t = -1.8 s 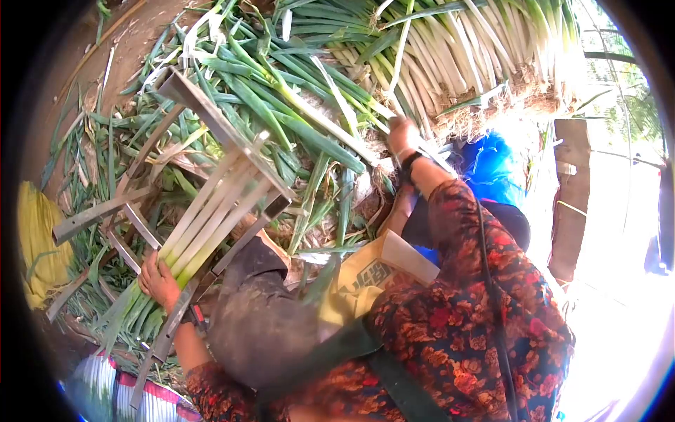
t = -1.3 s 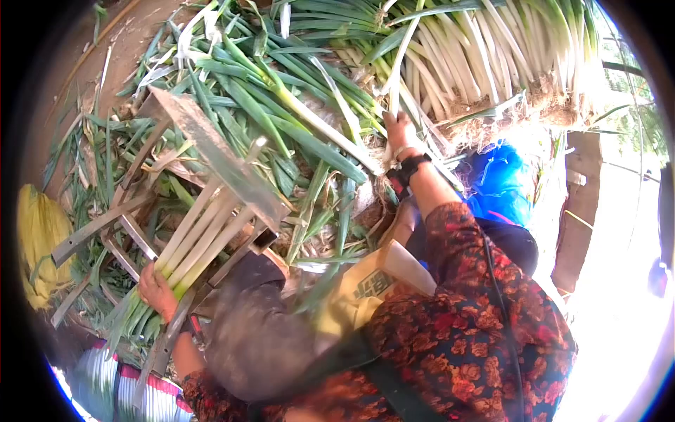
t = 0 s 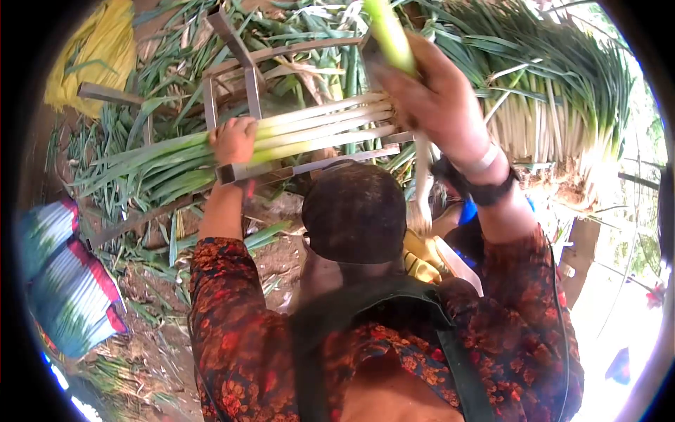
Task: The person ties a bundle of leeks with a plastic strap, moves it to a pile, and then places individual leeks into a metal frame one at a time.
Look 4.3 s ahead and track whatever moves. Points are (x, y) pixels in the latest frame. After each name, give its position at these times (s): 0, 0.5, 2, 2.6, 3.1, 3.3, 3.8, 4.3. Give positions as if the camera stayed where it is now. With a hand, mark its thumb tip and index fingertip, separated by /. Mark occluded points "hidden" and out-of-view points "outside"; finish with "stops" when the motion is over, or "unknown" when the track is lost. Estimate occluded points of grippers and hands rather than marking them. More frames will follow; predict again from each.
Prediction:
leek with white stalk: (403, 65) (283, 104) (289, 106) (289, 106) (289, 106) (289, 106) hidden hidden
leek with white stalk: hidden hidden (461, 150) (468, 162) (493, 88) (284, 10) (291, 106) (289, 102)
left hand: (254, 127)/(251, 122) (255, 126)/(248, 116) (245, 127)/(242, 112) (252, 123)/(248, 110) (252, 121)/(250, 113) (255, 121)/(250, 112) (254, 120)/(248, 99) (251, 118)/(248, 102)
right hand: (383, 71)/(379, 41) (283, 107)/(277, 99) (457, 149)/(460, 155) (471, 148)/(466, 151) (503, 108)/(474, 72) (299, 31)/(291, 6) (299, 103)/(307, 96) (450, 67)/(447, 52)

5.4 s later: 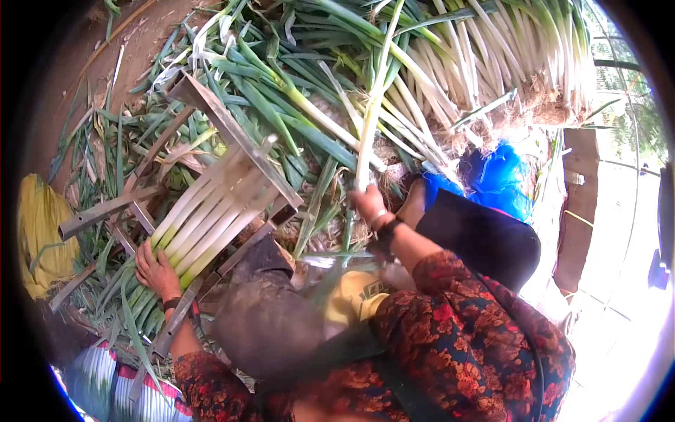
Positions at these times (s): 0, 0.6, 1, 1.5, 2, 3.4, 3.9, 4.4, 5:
leek with white stalk: (371, 116) (424, 187) (532, 275) (82, 347) (152, 215) (169, 205) (169, 205) hidden hidden
leek with white stalk: hidden hidden hidden hidden hidden (335, 118) (208, 115) (157, 204) (164, 193)
right hand: (348, 192)/(354, 192) (421, 228)/(426, 229) (559, 335)/(564, 313) (138, 389)/(96, 386) (176, 201)/(170, 183) (358, 142)/(365, 139) (288, 220)/(294, 192) (165, 195)/(172, 185) (120, 145)/(119, 126)

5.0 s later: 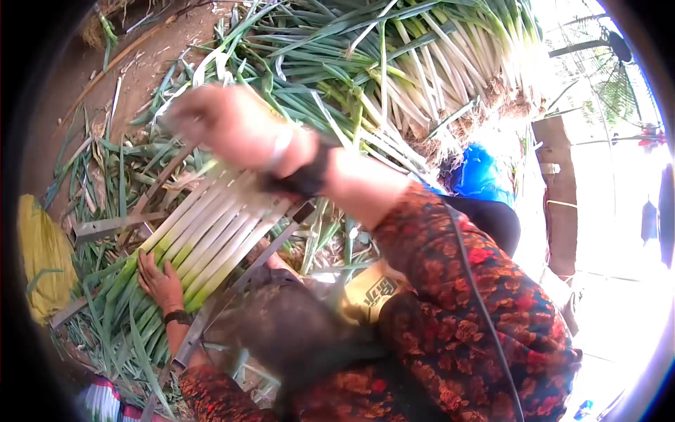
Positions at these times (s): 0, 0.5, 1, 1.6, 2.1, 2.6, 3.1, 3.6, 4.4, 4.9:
leek with white stalk: hidden (414, 72) (346, 149) (250, 124) (142, 226) (163, 222) (172, 207) stops
leek with white stalk: hidden hidden hidden hidden hidden hidden hidden (382, 86) (265, 158) (118, 334)
left hand: (163, 263)/(149, 252) (162, 263)/(149, 250) (163, 263)/(149, 250) (165, 262)/(148, 253) (164, 261)/(147, 252) (151, 249)/(137, 233) (153, 250)/(139, 236) (153, 250)/(139, 236) (157, 247)/(140, 236) (157, 246)/(138, 237)
right hand: (181, 130)/(176, 118) (413, 101)/(417, 101) (339, 186)/(342, 191) (265, 246)/(258, 217) (147, 225)/(142, 215) (189, 194)/(191, 193) (368, 50)/(369, 51) (366, 113)/(375, 117) (289, 213)/(286, 201) (162, 345)/(131, 323)

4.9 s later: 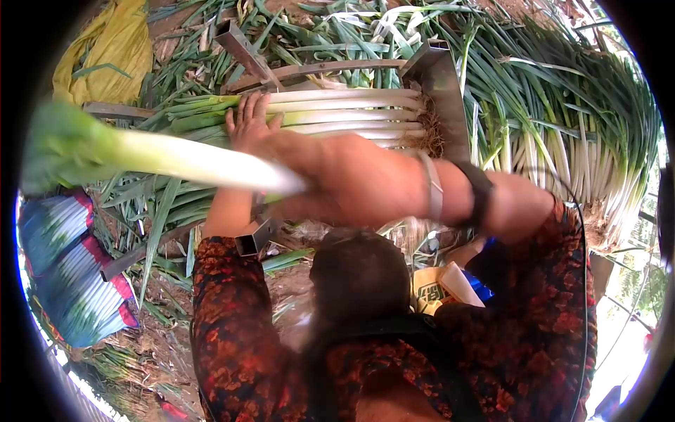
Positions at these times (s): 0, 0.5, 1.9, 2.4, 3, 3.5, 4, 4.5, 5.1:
leek with white stalk: (195, 161) (299, 90) (315, 86) (315, 86) hidden hidden hidden hidden hidden
leek with white stalk: hidden hidden (558, 147) (516, 138) (238, 54) (273, 86) (282, 89) (291, 79) (307, 77)
left hand: (279, 117)/(264, 95) (277, 118)/(263, 106) (257, 112)/(257, 87) (259, 113)/(257, 86) (268, 110)/(259, 87) (266, 113)/(258, 94) (249, 101)/(247, 85) (266, 91)/(253, 82) (238, 72)/(239, 62)
right hand: (286, 215)/(256, 161) (337, 88)/(337, 71) (557, 158)/(563, 159) (505, 155)/(504, 156) (337, 99)/(329, 63) (361, 68)/(371, 73) (365, 85)/(367, 72) (359, 79)/(367, 61) (460, 219)/(466, 196)

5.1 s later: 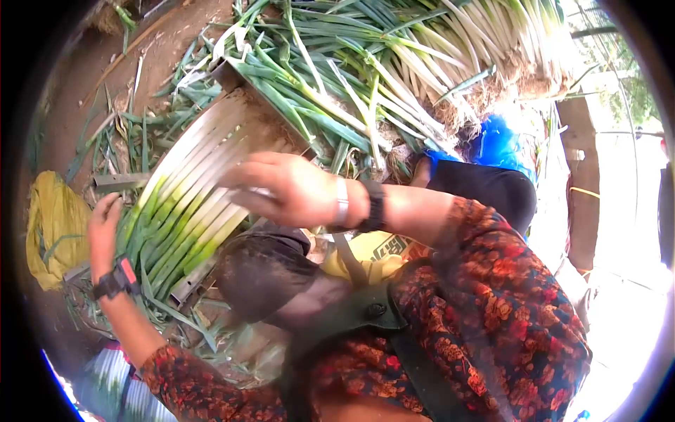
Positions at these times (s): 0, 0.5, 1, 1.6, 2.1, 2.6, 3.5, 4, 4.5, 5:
pair of leeks: hidden hidden (444, 45) (413, 99) (346, 127) (115, 231) (161, 173) (158, 172) (156, 178) (151, 182)
left hand: (117, 204)/(115, 195) (428, 177)/(437, 148) (378, 138)/(375, 129) (380, 106)/(373, 111) (320, 70)/(325, 69) (70, 254)/(65, 214) (155, 198)/(141, 191) (152, 191)/(144, 192) (123, 259)/(124, 265) (135, 264)/(130, 272)
right hand: (242, 204)/(230, 185) (431, 107)/(431, 109) (454, 60)/(458, 44) (414, 127)/(409, 130) (427, 201)/(404, 214) (267, 222)/(238, 178) (226, 115)/(226, 108) (228, 115)/(228, 107) (225, 116)/(223, 108) (227, 114)/(230, 109)

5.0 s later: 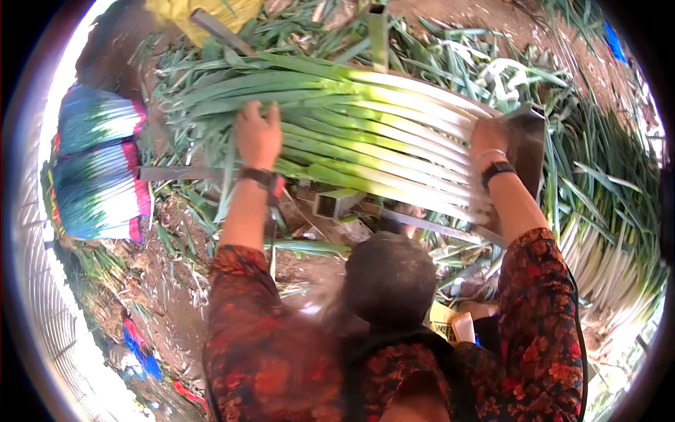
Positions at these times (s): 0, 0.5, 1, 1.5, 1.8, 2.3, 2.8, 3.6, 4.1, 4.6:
pair of leeks: (385, 82) (415, 92) (429, 97) stops
leek with white stalk: hidden hidden (561, 268) (541, 243) (546, 250) (535, 239) (522, 238) (518, 236) (522, 239) (528, 248)
small bunch of leeks: hidden hidden hidden hidden hidden hidden (556, 239) (557, 236) (538, 241) (542, 264)
left hand: (276, 107)/(259, 103) (287, 52)/(277, 49) (558, 296)/(558, 291) (560, 277)/(556, 273) (558, 275)/(555, 267) (537, 249)/(534, 252) (521, 259)/(516, 260) (517, 253)/(514, 254) (529, 253)/(527, 257) (539, 267)/(538, 272)
right hand: (481, 131)/(484, 129) (481, 141)/(478, 138) (536, 280)/(535, 279) (546, 302)/(551, 305) (524, 277)/(524, 274) (554, 267)/(554, 264) (531, 274)/(541, 275) (548, 258)/(549, 259) (523, 261)/(525, 259) (526, 317)/(517, 310)

